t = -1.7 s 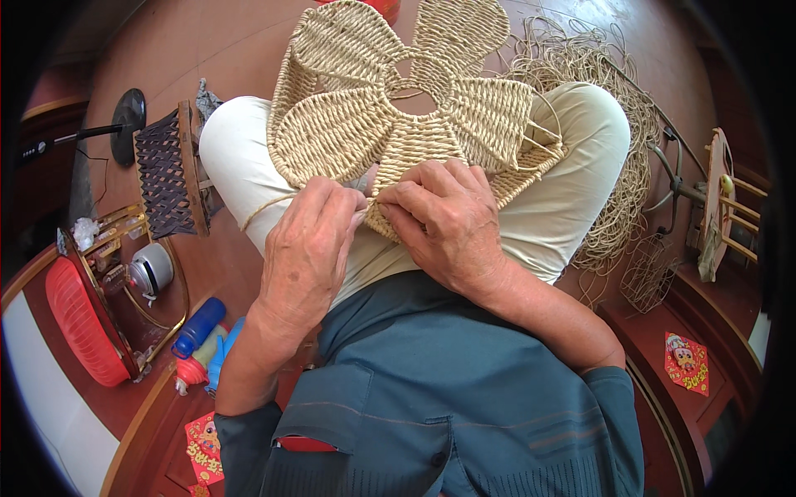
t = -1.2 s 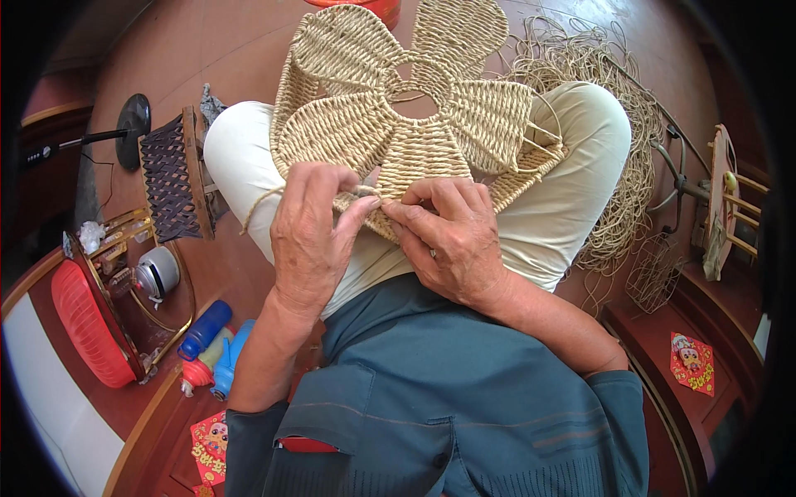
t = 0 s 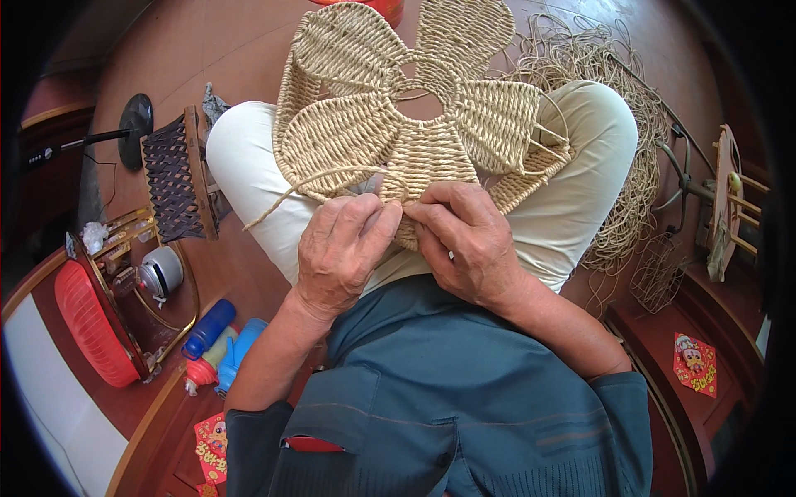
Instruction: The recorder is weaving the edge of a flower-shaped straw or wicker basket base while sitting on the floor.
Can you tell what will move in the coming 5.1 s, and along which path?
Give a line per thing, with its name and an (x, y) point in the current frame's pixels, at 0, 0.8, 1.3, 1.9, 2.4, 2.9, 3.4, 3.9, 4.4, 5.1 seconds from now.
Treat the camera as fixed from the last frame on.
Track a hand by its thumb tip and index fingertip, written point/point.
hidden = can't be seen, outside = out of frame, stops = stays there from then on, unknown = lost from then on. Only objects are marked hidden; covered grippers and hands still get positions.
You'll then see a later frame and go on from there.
twisted straw weaving cord: (318, 175) (323, 189) (332, 237) (332, 254) (330, 227) (319, 200) (317, 200) (317, 192) (317, 199) (318, 203)
left hand: (372, 224)/(393, 201) (361, 225)/(398, 202) (384, 230)/(393, 202) (377, 231)/(399, 204) (371, 217)/(383, 192) (369, 224)/(363, 172) (389, 223)/(385, 161) (374, 218)/(385, 155) (379, 220)/(382, 161) (382, 216)/(380, 168)
right hand: (425, 229)/(415, 207) (426, 209)/(417, 186) (429, 209)/(426, 199) (426, 217)/(425, 209) (430, 212)/(429, 205) (424, 204)/(424, 200) (414, 206)/(415, 202) stops

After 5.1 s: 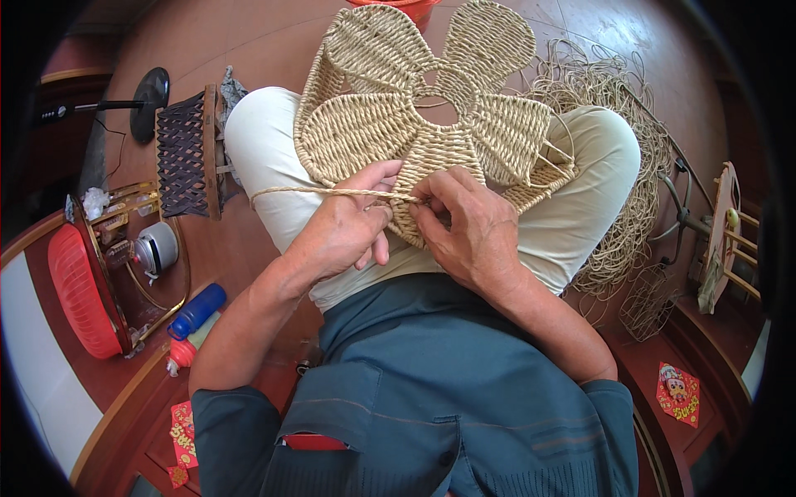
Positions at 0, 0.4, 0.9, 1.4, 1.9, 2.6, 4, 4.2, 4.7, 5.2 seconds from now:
twisted straw weaving cord: (331, 191) (332, 192) (337, 193) (333, 187) (280, 202) (225, 215) (262, 229) (329, 227) (325, 213) (273, 174)
left hand: (391, 211)/(394, 166) (390, 209)/(397, 162) (365, 203)/(376, 183) (355, 202)/(355, 190) (185, 181)/(187, 191) (79, 234)/(80, 245) (153, 192)/(150, 191) (266, 204)/(271, 183) (323, 105)/(323, 103) (352, 100)/(348, 100)
right hand: (420, 208)/(424, 197) (420, 208)/(426, 197) (418, 207)/(427, 200) (418, 209)/(427, 196) (426, 211)/(427, 170) (426, 214)/(424, 182) (445, 265)/(450, 252) (426, 271)/(431, 258) (549, 158)/(560, 131) (528, 105)/(543, 102)

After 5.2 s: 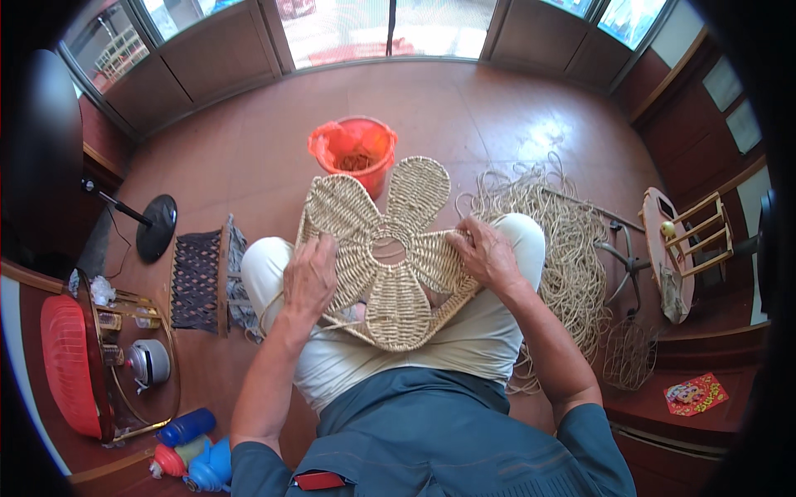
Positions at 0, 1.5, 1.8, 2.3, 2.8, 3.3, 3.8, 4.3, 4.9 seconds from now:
flower-shaped woven straw basket: (389, 255) (374, 215) (369, 231) (374, 239) stops
twisted straw weaving cord: (276, 302) (316, 314) (310, 324) (316, 319) (349, 316) (278, 333) (280, 331) (285, 329) (287, 332)
left hand: (332, 250)/(329, 251) (314, 215)/(309, 219) (315, 235)/(310, 237) (307, 244)/(311, 227) (341, 320)/(343, 310) (352, 317)/(350, 313) (356, 314)/(355, 306) (361, 314)/(362, 307) (366, 314)/(366, 311)
right hand: (450, 235)/(462, 229) (443, 181)/(452, 180) (432, 203)/(439, 204) (445, 213)/(453, 206) (425, 316)/(429, 278) (417, 313)/(401, 288) (414, 312)/(402, 303) (412, 308)/(397, 291) (411, 310)/(399, 294)

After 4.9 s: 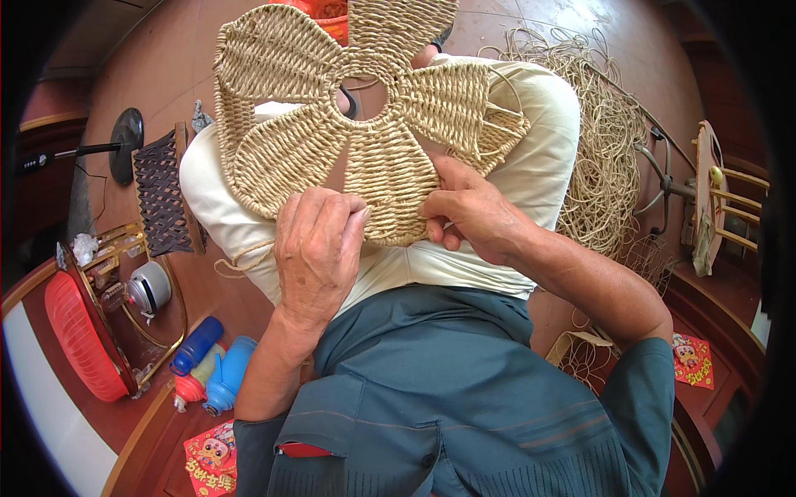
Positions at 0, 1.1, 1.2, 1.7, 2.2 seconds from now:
twisted straw weaving cord: (251, 257) (250, 273) (251, 275) (256, 276) (259, 281)
left hand: (357, 212)/(356, 210) (375, 210)/(381, 186) (375, 209)/(380, 183) (373, 204)/(376, 176) (376, 205)/(374, 171)
right hand: (421, 204)/(405, 178) (407, 198)/(405, 196) (405, 197)/(404, 193) (431, 214)/(431, 162) (413, 219)/(395, 199)

